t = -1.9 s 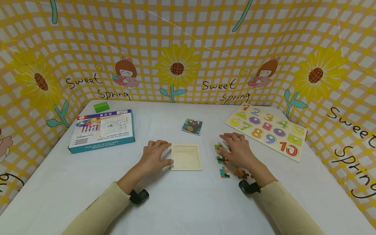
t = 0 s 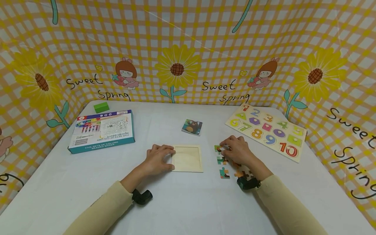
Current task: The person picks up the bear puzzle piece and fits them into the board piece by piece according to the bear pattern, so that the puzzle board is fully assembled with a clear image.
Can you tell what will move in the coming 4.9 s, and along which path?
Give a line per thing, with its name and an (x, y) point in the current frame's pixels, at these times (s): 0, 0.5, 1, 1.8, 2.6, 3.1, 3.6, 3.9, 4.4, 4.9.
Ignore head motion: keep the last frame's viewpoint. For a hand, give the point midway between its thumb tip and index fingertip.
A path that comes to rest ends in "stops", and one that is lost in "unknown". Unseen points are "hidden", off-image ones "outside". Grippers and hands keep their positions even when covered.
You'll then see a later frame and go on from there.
lime green corner puzzle piece: (218, 148) (218, 148) (216, 147) (204, 149) (187, 151) (182, 151) stops
right hand: (230, 148) (231, 148) (229, 148) (217, 148) (201, 149) (196, 149) stops

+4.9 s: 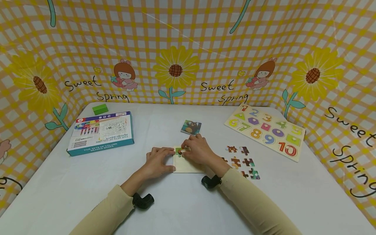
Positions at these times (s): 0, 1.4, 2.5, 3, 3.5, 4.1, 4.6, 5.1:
orange-brown bear head puzzle piece: (231, 149) (231, 149) (231, 149) (232, 149) (231, 149) (227, 148) (213, 148) (199, 149)
right hand: (193, 151) (233, 147) (243, 148) (243, 148) (243, 148) (238, 147) (224, 148) (212, 148)

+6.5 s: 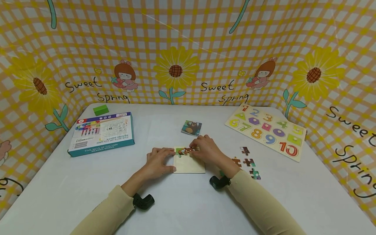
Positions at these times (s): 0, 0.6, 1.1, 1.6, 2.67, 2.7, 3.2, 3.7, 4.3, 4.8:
left hand: (186, 160) (186, 160) (189, 153) (193, 151) stops
right hand: (200, 150) (199, 150) (200, 151) (200, 151) (200, 151) (200, 151) (200, 151) (201, 150) (218, 146) (243, 146)

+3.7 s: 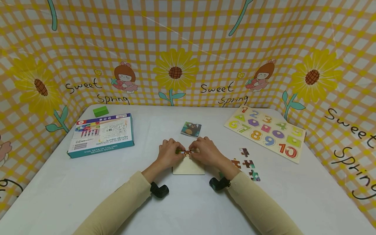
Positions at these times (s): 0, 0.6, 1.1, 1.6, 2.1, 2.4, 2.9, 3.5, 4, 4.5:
purple-brown corner puzzle piece: (244, 151) (244, 151) (244, 152) (244, 152) (244, 151) (244, 151) (244, 152) (243, 150) (232, 149) (216, 151)
right hand: (200, 152) (218, 148) (242, 147) (254, 149) (256, 150) (256, 151) (256, 151) (255, 150) (244, 150) (228, 151)

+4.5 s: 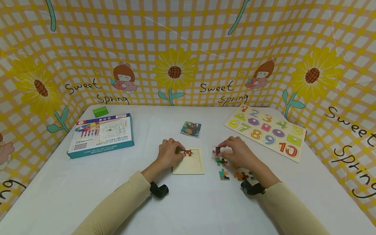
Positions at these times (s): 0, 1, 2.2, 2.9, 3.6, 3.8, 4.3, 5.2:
purple-brown corner puzzle piece: (216, 150) (197, 151) stops
left hand: (194, 152) (194, 152) (195, 152) (198, 151) (202, 152) (202, 152) (202, 152) (186, 157)
right hand: (228, 150) (209, 151) stops

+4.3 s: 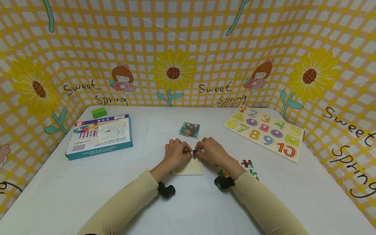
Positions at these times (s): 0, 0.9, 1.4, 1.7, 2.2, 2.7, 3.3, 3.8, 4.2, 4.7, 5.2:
teal green edge puzzle piece: hidden hidden hidden hidden (218, 164) (218, 164) (219, 162) (219, 162) (219, 162) (217, 161) (203, 160)
left hand: (201, 152) (185, 158) (184, 161) (184, 161) unknown
right hand: (206, 153) (206, 153) (206, 153) (206, 153) (211, 151) (225, 156) (230, 161) (231, 161) (231, 162) (228, 160) (215, 158)

